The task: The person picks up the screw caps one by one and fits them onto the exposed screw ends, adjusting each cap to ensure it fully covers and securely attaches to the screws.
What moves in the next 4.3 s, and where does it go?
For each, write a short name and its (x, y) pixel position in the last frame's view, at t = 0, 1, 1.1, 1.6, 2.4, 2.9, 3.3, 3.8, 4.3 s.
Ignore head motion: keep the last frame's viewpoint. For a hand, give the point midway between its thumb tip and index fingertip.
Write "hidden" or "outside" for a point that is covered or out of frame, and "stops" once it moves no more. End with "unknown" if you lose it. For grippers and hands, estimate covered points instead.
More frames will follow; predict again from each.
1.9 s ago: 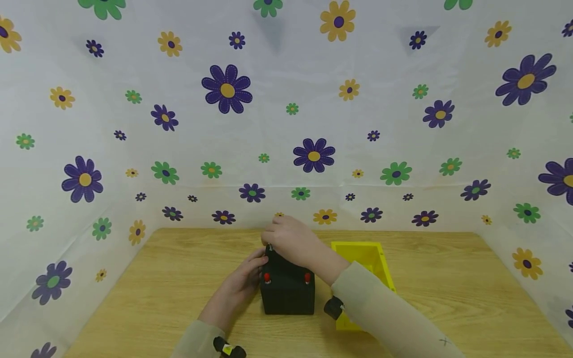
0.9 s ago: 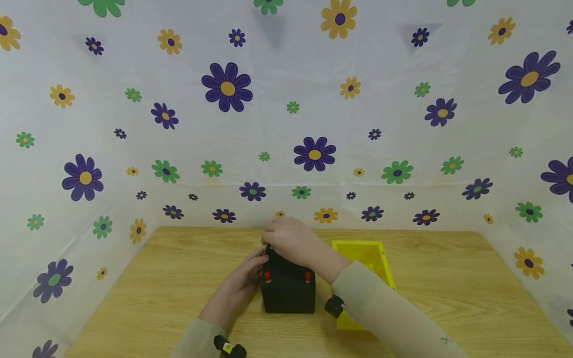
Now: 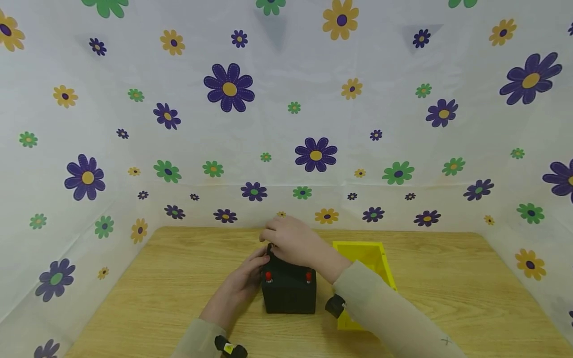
right hand: (260, 238) (268, 237) (268, 238) (267, 237) (268, 241) (269, 240) (272, 241) (281, 245) (294, 245)

